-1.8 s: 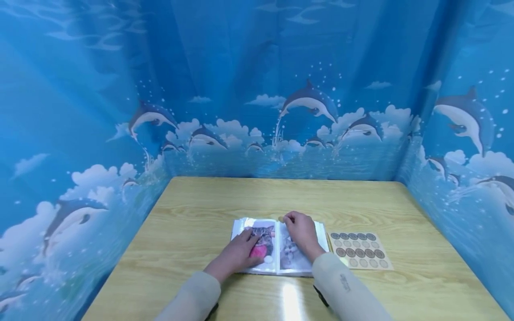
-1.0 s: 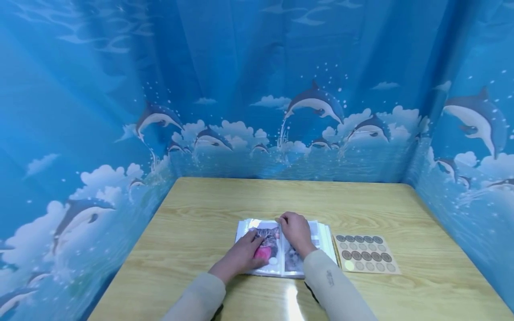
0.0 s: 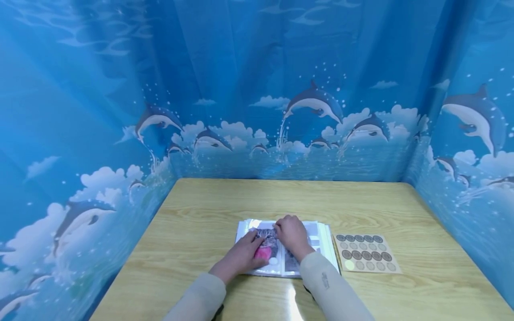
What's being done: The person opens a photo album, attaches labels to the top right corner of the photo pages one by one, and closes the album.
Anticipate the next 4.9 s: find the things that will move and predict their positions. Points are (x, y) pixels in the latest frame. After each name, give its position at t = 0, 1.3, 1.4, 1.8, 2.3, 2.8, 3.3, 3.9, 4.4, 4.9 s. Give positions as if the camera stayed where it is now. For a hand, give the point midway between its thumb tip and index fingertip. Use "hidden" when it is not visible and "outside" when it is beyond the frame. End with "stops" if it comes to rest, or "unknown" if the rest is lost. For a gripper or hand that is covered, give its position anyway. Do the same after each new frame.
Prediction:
right hand: (275, 227) (270, 236) stops

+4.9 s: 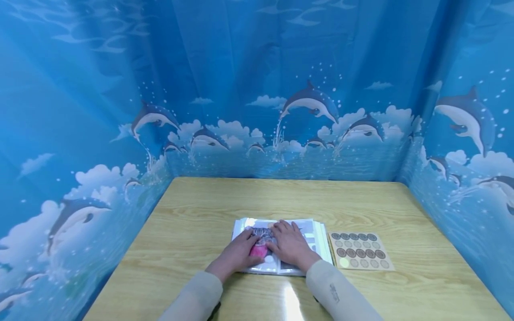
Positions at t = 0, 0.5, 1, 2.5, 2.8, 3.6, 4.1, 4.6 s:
sheet of round stickers: (360, 251) (360, 251) (360, 251) (360, 251) (360, 251) (360, 251) (358, 250) (354, 232)
round tan sticker: (354, 263) (354, 263) (354, 263) (354, 263) (354, 263) (354, 263) (354, 263) (347, 244)
left hand: (261, 248) (261, 247) (261, 246) (299, 241) (317, 243) (331, 250) (334, 248) (329, 232)
right hand: (267, 236) (268, 236) (276, 234) (340, 228) (363, 233) (384, 249) (382, 249) (380, 230)

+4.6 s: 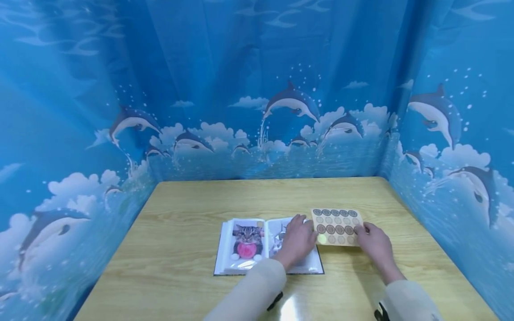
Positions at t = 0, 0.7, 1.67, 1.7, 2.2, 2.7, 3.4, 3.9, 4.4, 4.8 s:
sheet of round stickers: (338, 227) (326, 219) (320, 216) (320, 216) (312, 221) (301, 218) stops
round tan sticker: (332, 239) (316, 230) (311, 226) (311, 226) hidden hidden hidden hidden hidden hidden
left hand: (315, 229) (303, 219) (306, 228) stops
right hand: (362, 224) (352, 222) (345, 219) (345, 219) (332, 219) (309, 228) (305, 229) stops

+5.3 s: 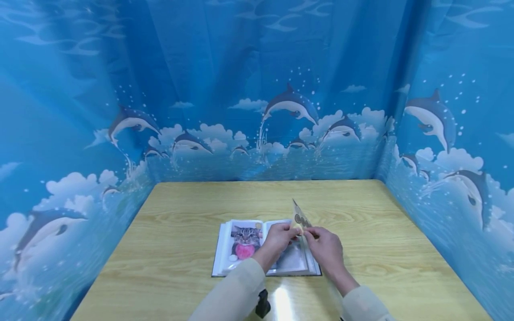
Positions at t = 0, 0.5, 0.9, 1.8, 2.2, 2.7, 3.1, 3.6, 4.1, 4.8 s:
sheet of round stickers: (300, 217) (301, 218) (303, 219) (310, 225) (318, 226) (324, 226) (332, 231) stops
round tan sticker: (305, 231) (308, 230) (311, 228) (325, 225) (331, 224) (332, 224) (327, 225) (320, 225) (311, 223) (302, 224)
left hand: (300, 232) (298, 231) (298, 232) (298, 233) (302, 228) (309, 231) (301, 233) (285, 242) (281, 252) (282, 255)
right hand: (304, 232) (307, 231) (312, 230) (325, 224) (333, 222) (333, 223) (329, 224) (322, 225) (314, 223) (305, 223)

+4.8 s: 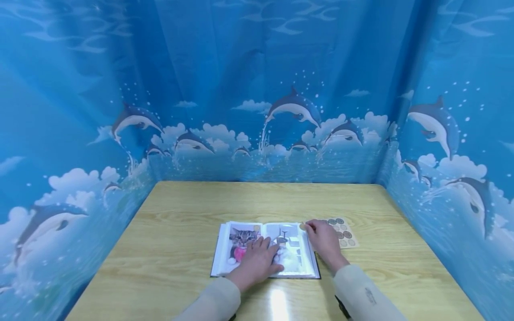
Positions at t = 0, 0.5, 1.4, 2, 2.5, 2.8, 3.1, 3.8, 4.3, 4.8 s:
round tan sticker: (303, 226) (300, 226) (294, 223) (293, 226) (292, 228) (293, 228) (293, 229) hidden hidden hidden
right hand: (306, 226) (303, 225) (297, 222) (293, 227) (292, 231) (292, 233) (292, 233) (289, 235) stops

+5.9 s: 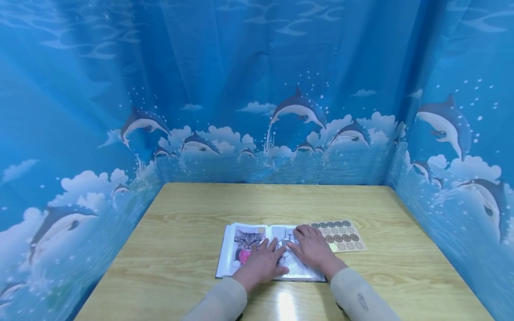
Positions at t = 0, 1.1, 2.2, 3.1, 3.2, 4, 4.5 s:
right hand: (290, 237) (294, 240) (294, 239) (291, 240) (292, 240) (302, 238) (305, 240)

